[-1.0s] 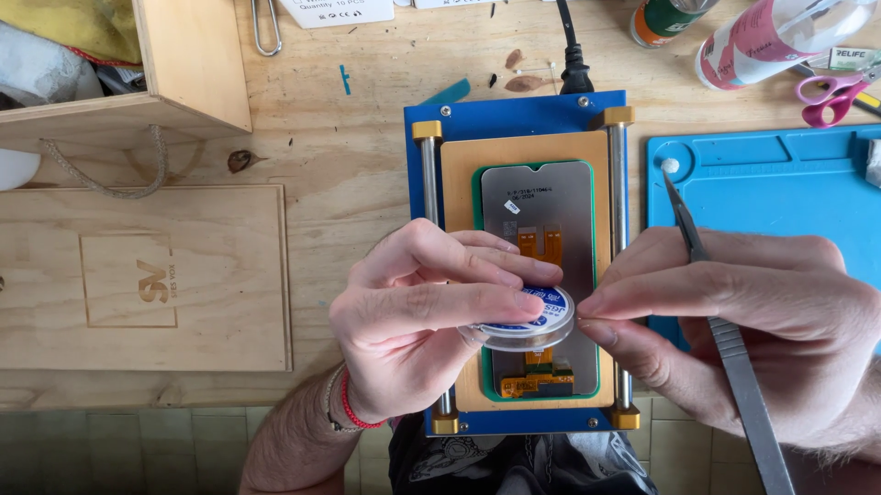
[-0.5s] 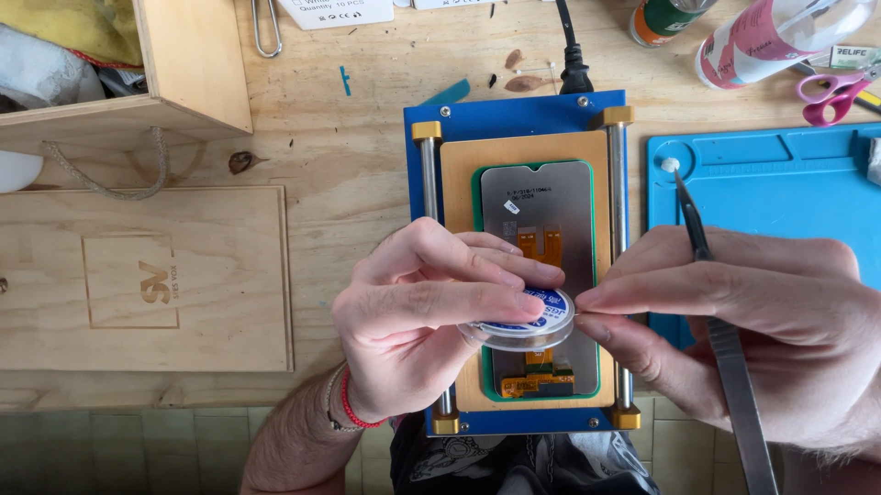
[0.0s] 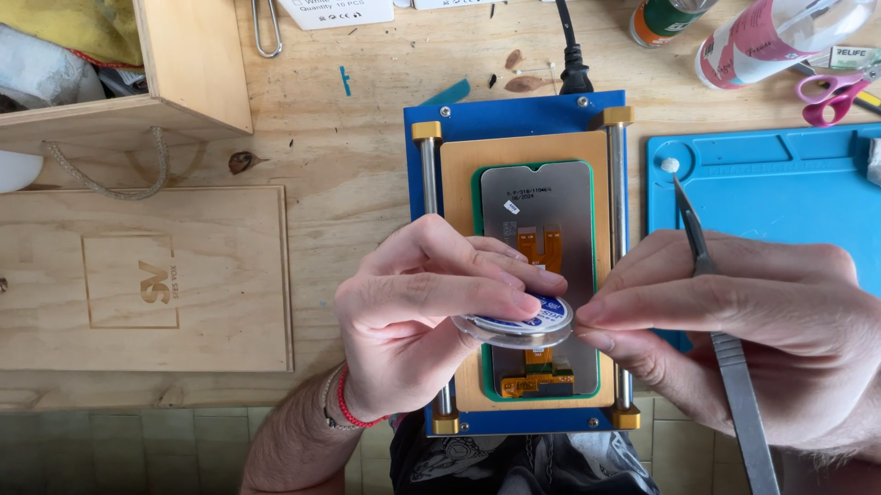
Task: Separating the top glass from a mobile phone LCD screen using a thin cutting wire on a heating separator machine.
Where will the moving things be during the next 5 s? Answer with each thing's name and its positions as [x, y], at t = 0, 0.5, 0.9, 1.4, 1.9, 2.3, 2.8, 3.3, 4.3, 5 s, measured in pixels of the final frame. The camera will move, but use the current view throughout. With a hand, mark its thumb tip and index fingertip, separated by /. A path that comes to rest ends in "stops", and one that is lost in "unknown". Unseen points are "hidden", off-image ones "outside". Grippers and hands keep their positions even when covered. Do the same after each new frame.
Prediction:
small wire spool with blue and white label: [516, 318] [499, 315] [496, 315] [506, 321] [504, 321] [507, 321] [506, 317] [519, 311] [529, 279] [527, 268]
metal scalpel: [728, 349] [757, 358] [751, 440] [654, 420] [654, 418] [654, 418] [654, 416] [667, 418] [720, 307] [701, 317]
left hand: [504, 306]/[524, 311] [494, 306]/[505, 305] [493, 309]/[503, 302] [499, 313]/[513, 312] [499, 315]/[510, 310] [502, 313]/[514, 309] [504, 311]/[516, 306] [514, 303]/[528, 305] [544, 271]/[546, 276] [511, 258]/[539, 261]
right hand: [593, 340]/[587, 313] [677, 378]/[619, 295] [709, 438]/[646, 394] [623, 441]/[607, 382] [619, 436]/[603, 374] [605, 430]/[592, 379] [614, 448]/[601, 382] [630, 437]/[628, 392] [580, 295]/[593, 287] [568, 356]/[582, 301]

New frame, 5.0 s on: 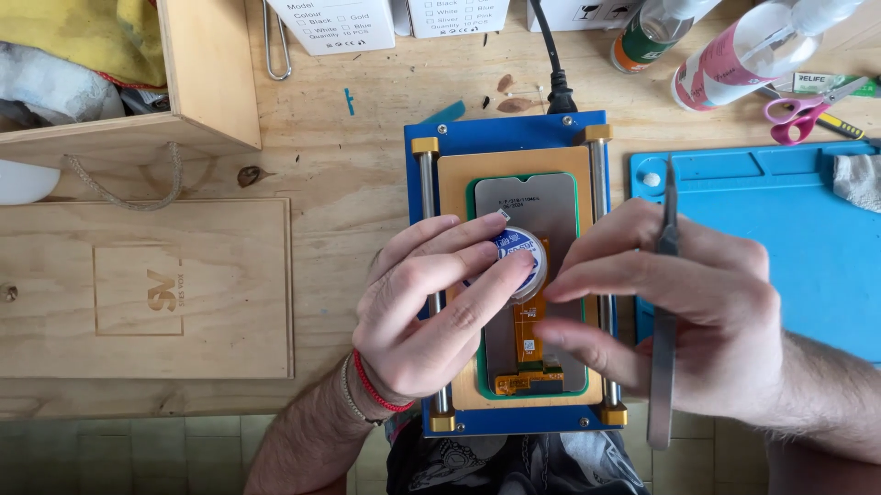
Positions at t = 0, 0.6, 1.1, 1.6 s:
small wire spool with blue and white label: [512, 265] [486, 234] [466, 224] [420, 226]
metal scalpel: [665, 305] [832, 347] hidden hidden
left hand: [498, 257]/[522, 258] [471, 224]/[487, 225] [451, 214]/[464, 226] [427, 215]/[428, 188]
right hand: [550, 345]/[562, 295] [745, 429]/[717, 420] unknown

